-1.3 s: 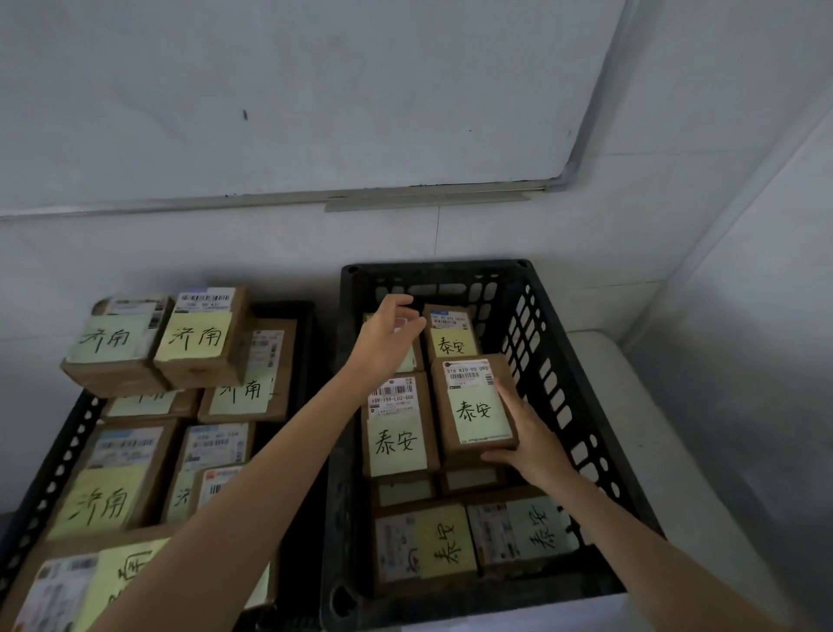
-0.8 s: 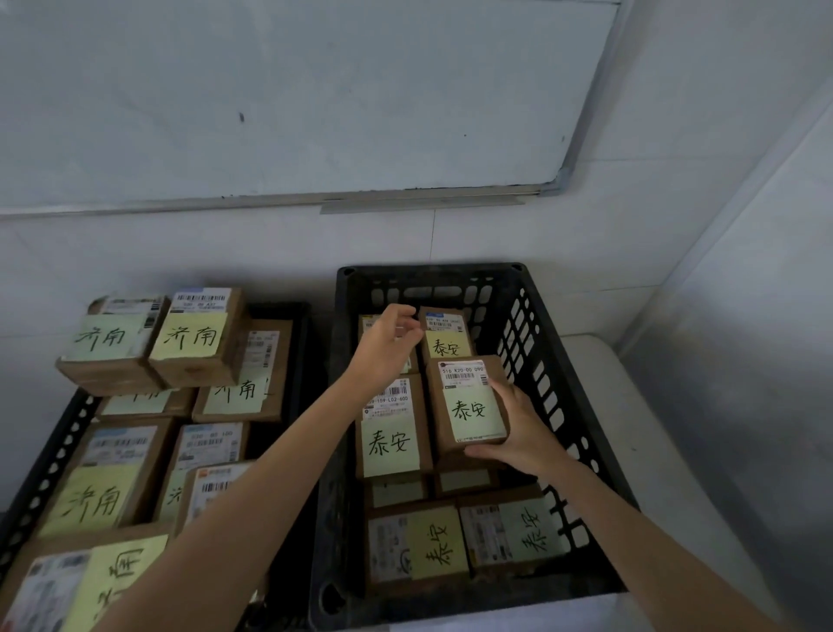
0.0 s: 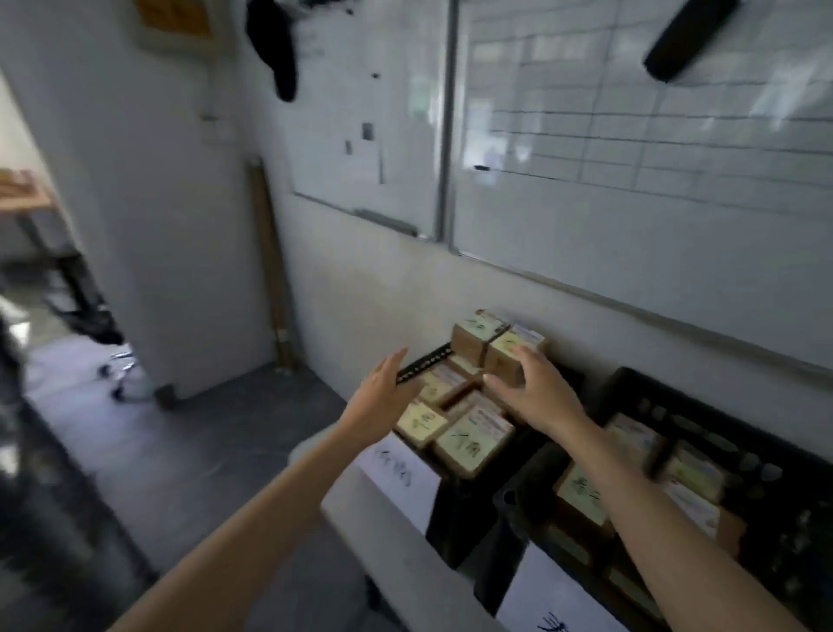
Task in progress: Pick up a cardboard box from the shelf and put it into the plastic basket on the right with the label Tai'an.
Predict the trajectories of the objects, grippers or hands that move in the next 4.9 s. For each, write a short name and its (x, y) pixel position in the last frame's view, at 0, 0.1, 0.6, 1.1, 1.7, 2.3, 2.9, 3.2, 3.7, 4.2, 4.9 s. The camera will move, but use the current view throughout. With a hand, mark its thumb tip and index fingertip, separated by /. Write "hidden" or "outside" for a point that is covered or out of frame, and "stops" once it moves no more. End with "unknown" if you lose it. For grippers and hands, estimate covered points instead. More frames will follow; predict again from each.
left hand: (422, 375)/(405, 342) (337, 378)/(309, 339) outside unknown
right hand: (483, 373)/(505, 340) (393, 368)/(414, 326) outside unknown

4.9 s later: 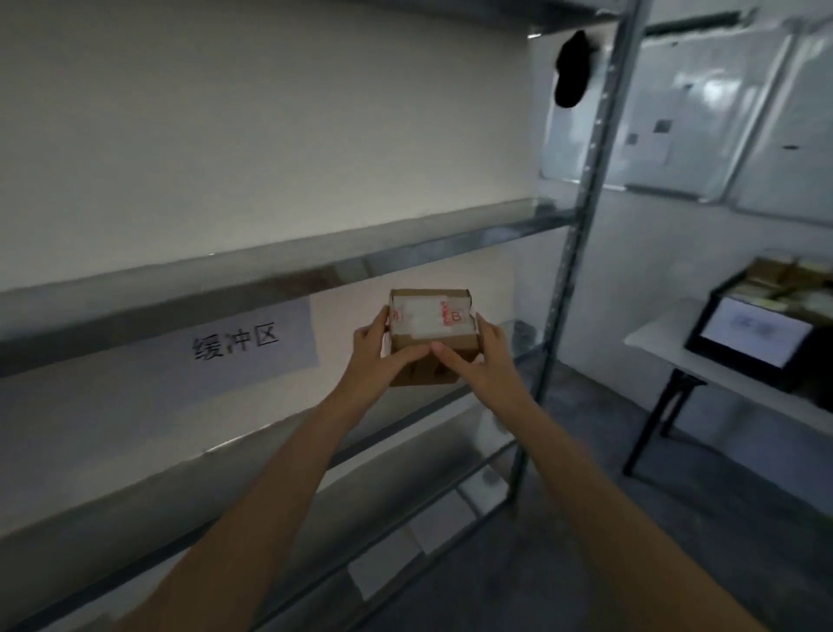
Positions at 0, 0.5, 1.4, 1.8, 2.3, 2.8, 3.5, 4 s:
cardboard box with Tai'an note and red-printed tape: (432, 334) (662, 294) outside outside outside outside outside outside
left hand: (435, 339)/(398, 300) (678, 314)/(637, 267) outside/(815, 248) outside outside outside outside outside
right hand: (429, 345)/(454, 311) (667, 315)/(711, 294) (807, 298)/outside outside outside outside outside outside

